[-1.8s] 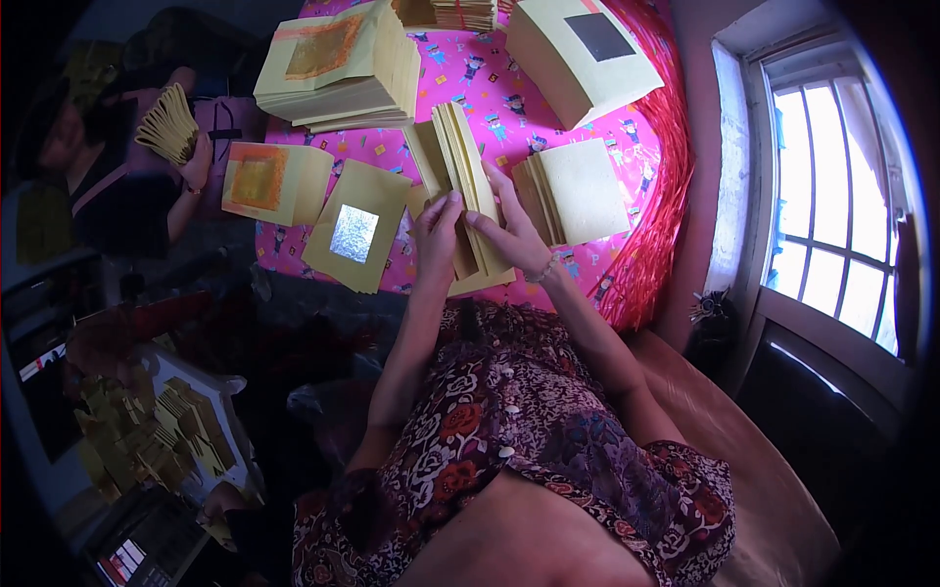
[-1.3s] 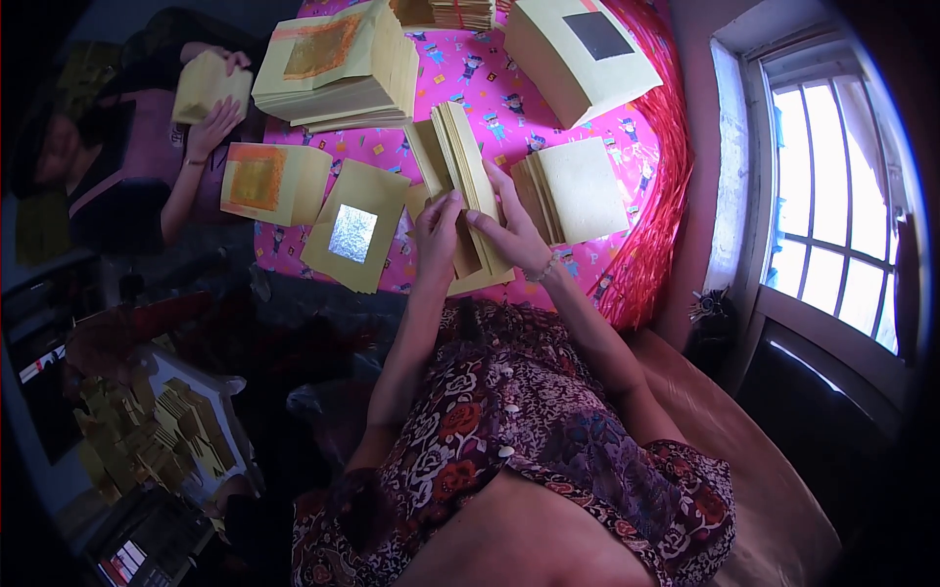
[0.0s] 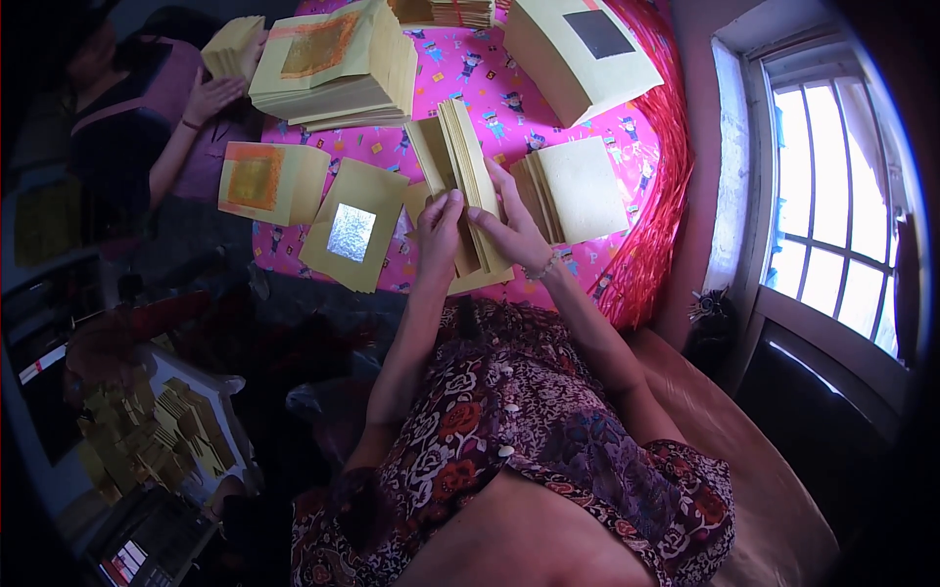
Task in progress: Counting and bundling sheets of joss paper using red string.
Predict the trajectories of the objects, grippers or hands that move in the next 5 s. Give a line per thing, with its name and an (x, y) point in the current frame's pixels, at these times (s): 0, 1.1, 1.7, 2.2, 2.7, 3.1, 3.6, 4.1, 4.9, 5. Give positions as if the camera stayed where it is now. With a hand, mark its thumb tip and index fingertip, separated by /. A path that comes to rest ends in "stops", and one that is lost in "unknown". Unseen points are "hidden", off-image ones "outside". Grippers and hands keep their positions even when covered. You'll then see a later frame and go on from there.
sheaf of silver-foil joss paper: (460, 185) (407, 211) (509, 186) (442, 212) (330, 215) (353, 216) (343, 229) (360, 245) stops
few loose silver-foil joss sheets: hidden (342, 242) (364, 227) (349, 271) stops
left hand: (454, 191)/(470, 189) (313, 268)/(324, 263) (401, 236)/(392, 230) (412, 218)/(411, 196) (312, 241)/(306, 230) (347, 243)/(338, 233) (331, 242)/(327, 236) (348, 264)/(346, 255) (361, 281)/(352, 272) (359, 276)/(351, 271)

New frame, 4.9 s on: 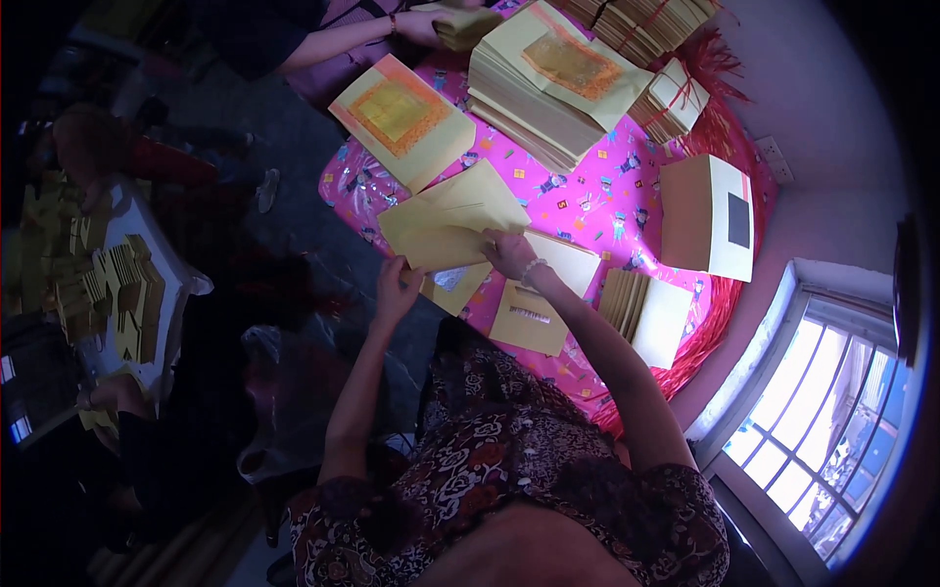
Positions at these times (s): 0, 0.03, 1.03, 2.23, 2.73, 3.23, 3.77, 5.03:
sheaf of silver-foil joss paper: (438, 239) (438, 238) (444, 238) (439, 234) (442, 234) (441, 235) (440, 232) (429, 277)
left hand: (418, 275)/(416, 261) (420, 269)/(415, 259) (428, 261)/(414, 256) (450, 264)/(437, 251) (442, 273)/(431, 269) (428, 276)/(424, 271) (426, 262)/(397, 251) (416, 306)/(413, 295)
right hand: (484, 251)/(484, 239) (485, 250)/(486, 238) (482, 243)/(492, 242) (473, 248)/(478, 236) (461, 266)/(469, 254) (462, 266)/(469, 253) (462, 259)/(471, 247) (553, 314)/(538, 325)

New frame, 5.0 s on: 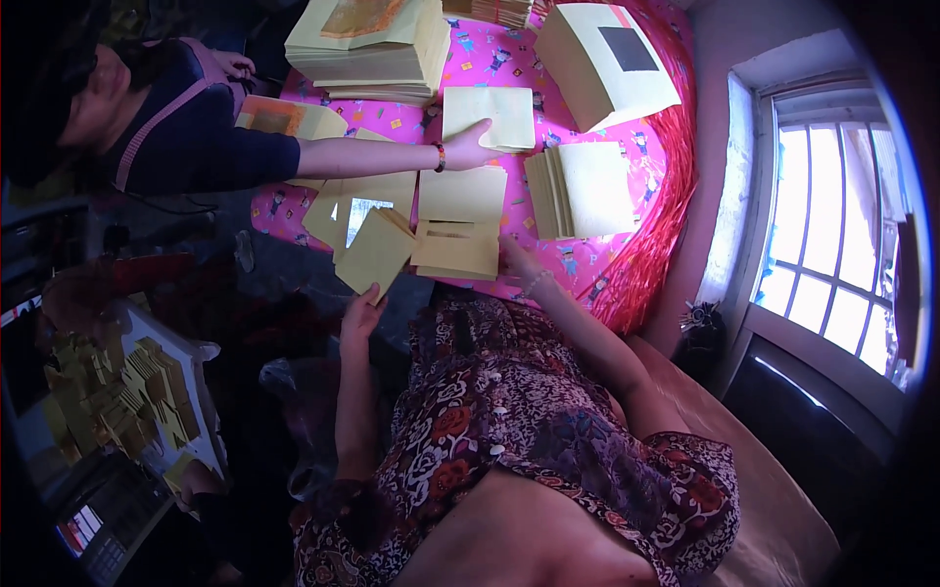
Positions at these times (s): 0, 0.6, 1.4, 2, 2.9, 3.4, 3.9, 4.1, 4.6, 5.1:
sheaf of silver-foil joss paper: (376, 254) (398, 253) (426, 197) (460, 197) hidden hidden hidden hidden hidden hidden
small stack of folded joss paper: (460, 223) (456, 218) (488, 195) (462, 195) (460, 200) (380, 191) (374, 176) stops
thick stack of folded joss paper: (580, 191) (580, 191) (580, 191) (580, 191) (580, 191) (580, 191) (580, 191) (580, 191) (578, 191) (544, 199)
left hand: (374, 284)/(370, 277) (392, 286)/(397, 274) (406, 218)/(411, 204) (430, 214)/(415, 196) (442, 211)/(432, 198) (378, 218)/(369, 203) (388, 202)/(370, 180) (391, 201)/(374, 177) (488, 194)/(459, 170) (552, 211)/(522, 201)
right hand: (501, 235)/(497, 252) (478, 257)/(475, 271) (497, 213)/(489, 208) (490, 217)/(505, 217) (492, 221)/(505, 217) (419, 189)/(430, 183) (405, 175)/(414, 164) (405, 173)/(420, 159) (582, 178)/(616, 161) (553, 204)/(577, 188)

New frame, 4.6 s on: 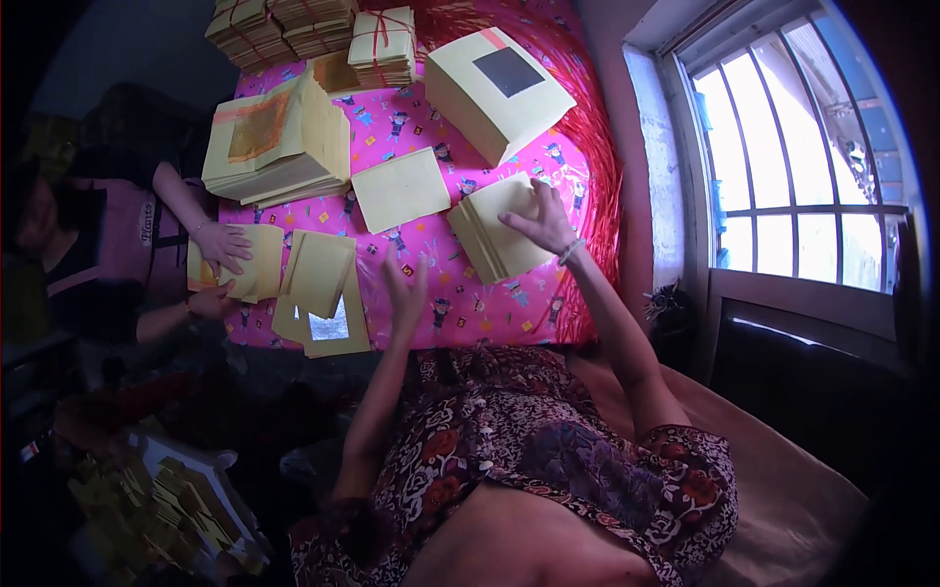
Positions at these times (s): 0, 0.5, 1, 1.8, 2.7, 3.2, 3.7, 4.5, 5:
thick stack of folded joss paper: (502, 229) (480, 240) (471, 266) (482, 273) (469, 276) (460, 275) (468, 258) stops
stack of folded yellow joss paper: (401, 189) (401, 189) (401, 189) (409, 210) (481, 245) (479, 254) hidden hidden hidden
left hand: (423, 259)/(391, 244) (491, 250)/(462, 248) (473, 278)/(459, 271) (483, 288)/(464, 282) (473, 277)/(461, 269) (467, 285)/(463, 268) (456, 260)/(454, 254) (452, 268)/(464, 263) (441, 251)/(448, 246)
right hand: (501, 217)/(532, 185) (490, 243)/(510, 217) (449, 211)/(461, 161) (419, 202)/(404, 176) (496, 254)/(479, 235) (492, 261)/(480, 245) (477, 271)/(481, 248) (468, 265)/(462, 259) (454, 240)/(444, 247)

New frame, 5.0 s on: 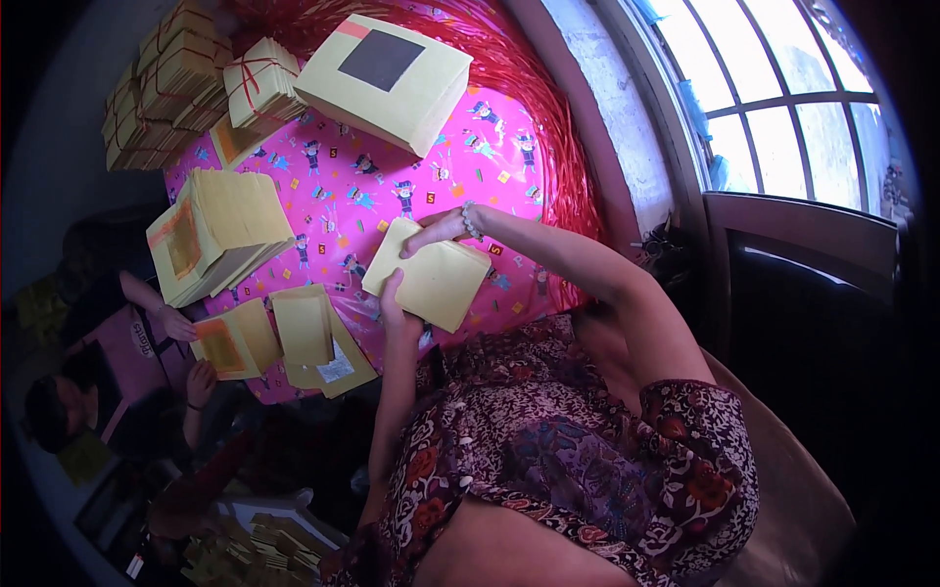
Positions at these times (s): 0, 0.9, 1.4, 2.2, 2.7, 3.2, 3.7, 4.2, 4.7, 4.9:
strand of red string: hidden hidden hidden hidden hidden (544, 124) (519, 162) (506, 170) (378, 215) (323, 218)
left hand: (395, 270)/(406, 256) (354, 217)/(383, 213) (372, 221)/(395, 229) (367, 224)/(395, 225) (337, 242)/(337, 229) (475, 211)/(482, 195) (480, 183)/(484, 177) (498, 126)/(525, 119) (312, 248)/(341, 211) (303, 275)/(333, 237)
right hand: (403, 255)/(404, 257) (510, 245)/(478, 252) (502, 244)/(445, 246) (527, 198)/(528, 196) (545, 112)/(548, 112) (535, 123)/(546, 118) (539, 145)/(539, 143) (544, 197)/(516, 193) (454, 196)/(444, 243) (398, 197)/(369, 224)

